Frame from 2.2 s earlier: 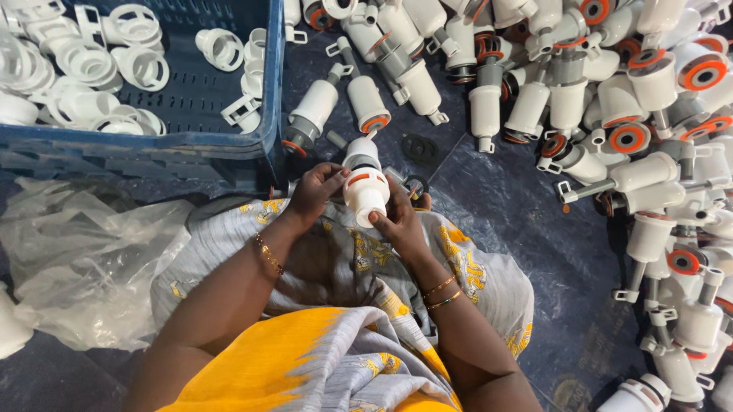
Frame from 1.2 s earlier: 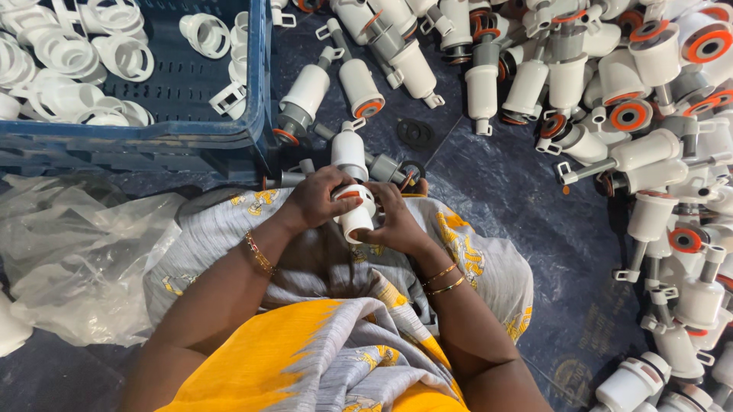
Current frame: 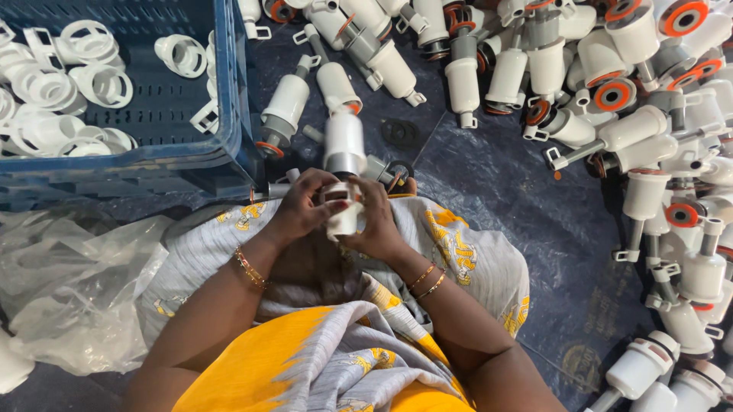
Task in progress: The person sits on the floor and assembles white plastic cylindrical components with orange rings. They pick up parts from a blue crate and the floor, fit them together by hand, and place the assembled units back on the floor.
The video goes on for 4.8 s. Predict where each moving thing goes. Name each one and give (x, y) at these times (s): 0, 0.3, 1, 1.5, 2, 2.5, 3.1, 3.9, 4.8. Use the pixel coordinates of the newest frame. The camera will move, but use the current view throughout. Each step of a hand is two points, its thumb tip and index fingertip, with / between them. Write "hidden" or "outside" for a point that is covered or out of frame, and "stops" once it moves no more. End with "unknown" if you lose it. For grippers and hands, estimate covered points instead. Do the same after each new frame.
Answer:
white flush valve with slotted base: (344, 172) (339, 179) (308, 185) (317, 182) (312, 188) (319, 198) (321, 202) (324, 207) (353, 185)
left hand: (348, 204)/(340, 179) (340, 191)/(335, 169) (249, 148)/(276, 139) (258, 166)/(255, 124) (261, 152)/(253, 136) (272, 155)/(261, 144) (266, 159)/(256, 150) (299, 178)/(290, 151) (349, 154)/(343, 124)
right hand: (339, 235)/(356, 179) (345, 224)/(359, 176) (346, 216)/(361, 166) (338, 223)/(360, 175) (331, 231)/(352, 179) (337, 240)/(363, 186) (340, 235)/(366, 187) (342, 256)/(345, 201) (371, 225)/(371, 172)

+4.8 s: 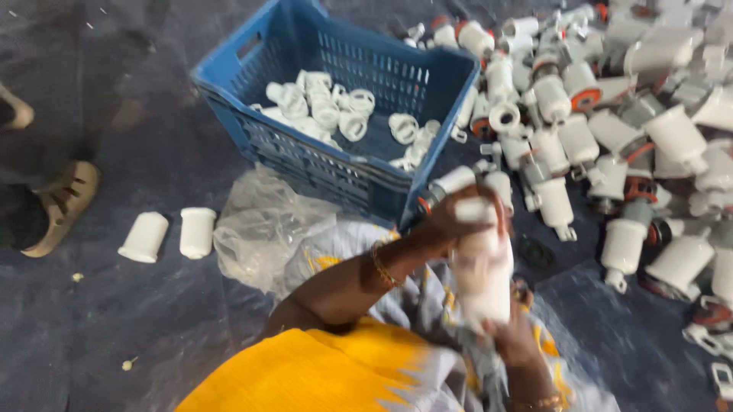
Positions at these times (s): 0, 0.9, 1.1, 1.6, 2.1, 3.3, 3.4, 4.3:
white flush valve with slotted base: (481, 263) (474, 268) (492, 278) (527, 307) (504, 279) (388, 173) (396, 181) (472, 259)
black rubber washer: (535, 252) (535, 252) (535, 252) hidden hidden (579, 246) (569, 240) (509, 255)
left hand: (501, 226)/(505, 206) (501, 220)/(506, 199) (523, 222)/(533, 200) (550, 261)/(577, 248) (500, 258)/(513, 233) (425, 213)/(401, 168) (441, 226)/(421, 175) (469, 289)/(469, 235)
right hand: (475, 311)/(496, 272) (477, 327)/(446, 285) (506, 328)/(449, 296) (543, 320)/(481, 323) (524, 288)/(472, 280) (565, 242)/(564, 241) (579, 252)/(583, 250) (499, 274)/(505, 266)

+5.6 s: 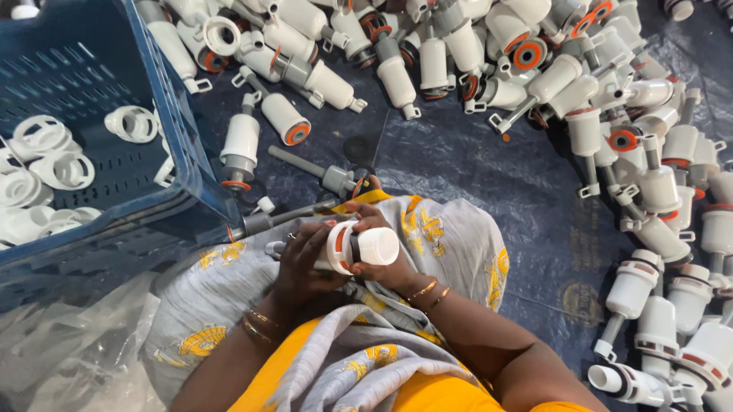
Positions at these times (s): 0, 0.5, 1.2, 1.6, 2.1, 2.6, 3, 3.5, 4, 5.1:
white flush valve with slotted base: (349, 247) (705, 194) hidden hidden hidden hidden hidden hidden hidden hidden
white valve cylinder with orange seal: (283, 117) (283, 117) (283, 117) (288, 106) (342, 159) (330, 164) (315, 172) (261, 174) (297, 141) (300, 203)
left hand: (350, 273)/(328, 227) (329, 229)/(309, 194) (332, 224)/(326, 201) (323, 215)/(320, 199) (346, 232)/(322, 193) (358, 248)/(351, 220) (340, 236)/(327, 219) (331, 222)/(320, 203) (381, 183)/(375, 158) (134, 148)/(128, 141)
right hand: (350, 271)/(355, 225) (686, 170)/(729, 185) (275, 109)/(306, 94) (306, 110)/(293, 131) (374, 165)/(337, 175) (366, 158)/(322, 184) (352, 174)/(323, 191) (335, 218)/(319, 182) (396, 169)/(368, 168) (336, 222)/(328, 216)

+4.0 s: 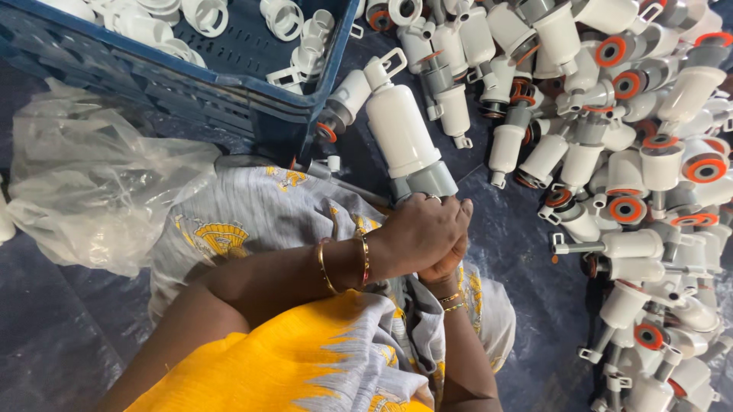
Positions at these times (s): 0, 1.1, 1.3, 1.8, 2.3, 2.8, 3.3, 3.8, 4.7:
white valve cylinder with orange seal: (405, 140) (359, 188) (363, 184) (382, 179) (389, 169) (394, 165) (377, 156) (384, 156) (368, 178)
white slotted valve base: (282, 17) (276, 16) outside (370, 180) (377, 202) (369, 202) (373, 197) (369, 209) (371, 245)
left hand: (451, 228)/(462, 204) (265, 41)/(263, 31) (269, 12)/outside (353, 153)/(356, 141) (377, 178)/(385, 165) (367, 178)/(380, 172) (366, 177)/(372, 166) (372, 199)/(376, 177) (371, 239)/(363, 219)
right hand: (462, 222)/(438, 204) (376, 225)/(372, 215) (383, 217)/(381, 206) (396, 201)/(385, 193) (401, 192)/(377, 181) (380, 201)/(376, 183) (369, 216)/(382, 182) (358, 231)/(383, 184) (391, 194)/(386, 196)

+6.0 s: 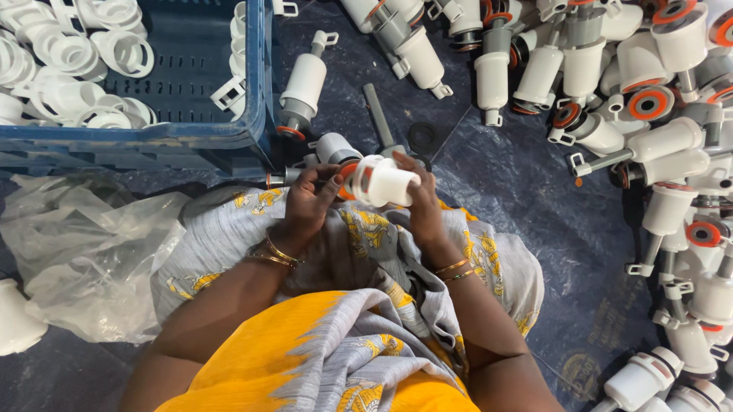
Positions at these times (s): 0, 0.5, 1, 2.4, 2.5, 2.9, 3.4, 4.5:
white valve cylinder with orange seal: (338, 154) (340, 155) (336, 152) (327, 152) (327, 152) (323, 156) (342, 135) (348, 160)
white slotted valve base: (384, 182) (369, 197) (351, 188) (321, 185) (321, 184) (323, 189) (357, 193) (366, 223)
left hand: (341, 176)/(345, 166) (353, 190)/(351, 177) (334, 178)/(333, 170) (314, 162)/(312, 150) (320, 163)/(317, 151) (326, 165)/(324, 155) (342, 189)/(336, 164) (370, 217)/(364, 172)
right hand: (412, 180)/(398, 157) (382, 207)/(378, 169) (368, 214)/(357, 182) (332, 203)/(337, 169) (334, 202)/(336, 167) (327, 216)/(335, 170) (355, 224)/(368, 165) (377, 166)/(370, 175)

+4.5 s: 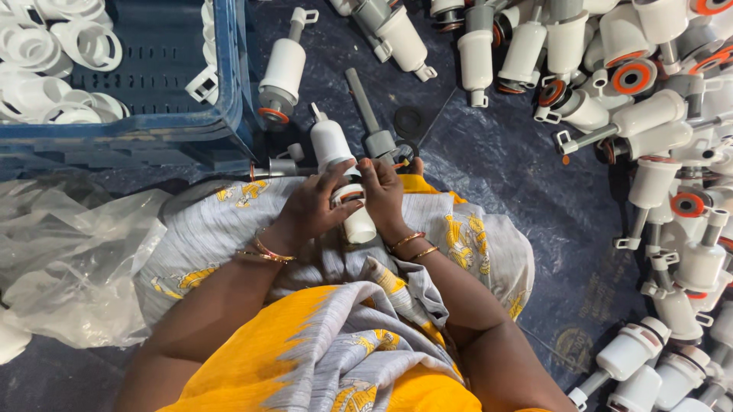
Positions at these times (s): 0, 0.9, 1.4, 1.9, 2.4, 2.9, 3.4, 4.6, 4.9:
white valve cylinder with orange seal: (332, 149) (331, 146) (327, 139) (325, 135) (326, 136) (327, 151) (327, 147) (327, 139) (358, 159)
white slotted valve base: (355, 213) (354, 206) (343, 199) (338, 191) (336, 196) (338, 210) (346, 211) (327, 181) (312, 171)
left hand: (358, 207)/(349, 161) (353, 204)/(340, 182) (342, 192)/(334, 169) (333, 181)/(328, 159) (337, 188)/(330, 170) (337, 196)/(328, 186) (341, 203)/(331, 186) (310, 168)/(312, 156) (288, 163)/(311, 158)
right hand: (363, 154)/(356, 164) (387, 158)/(361, 170) (367, 175)/(362, 174) (357, 182)/(349, 173) (351, 188)/(348, 171) (350, 195)/(342, 187) (357, 174)/(348, 178) (375, 177)/(354, 168) (352, 196)/(351, 155)

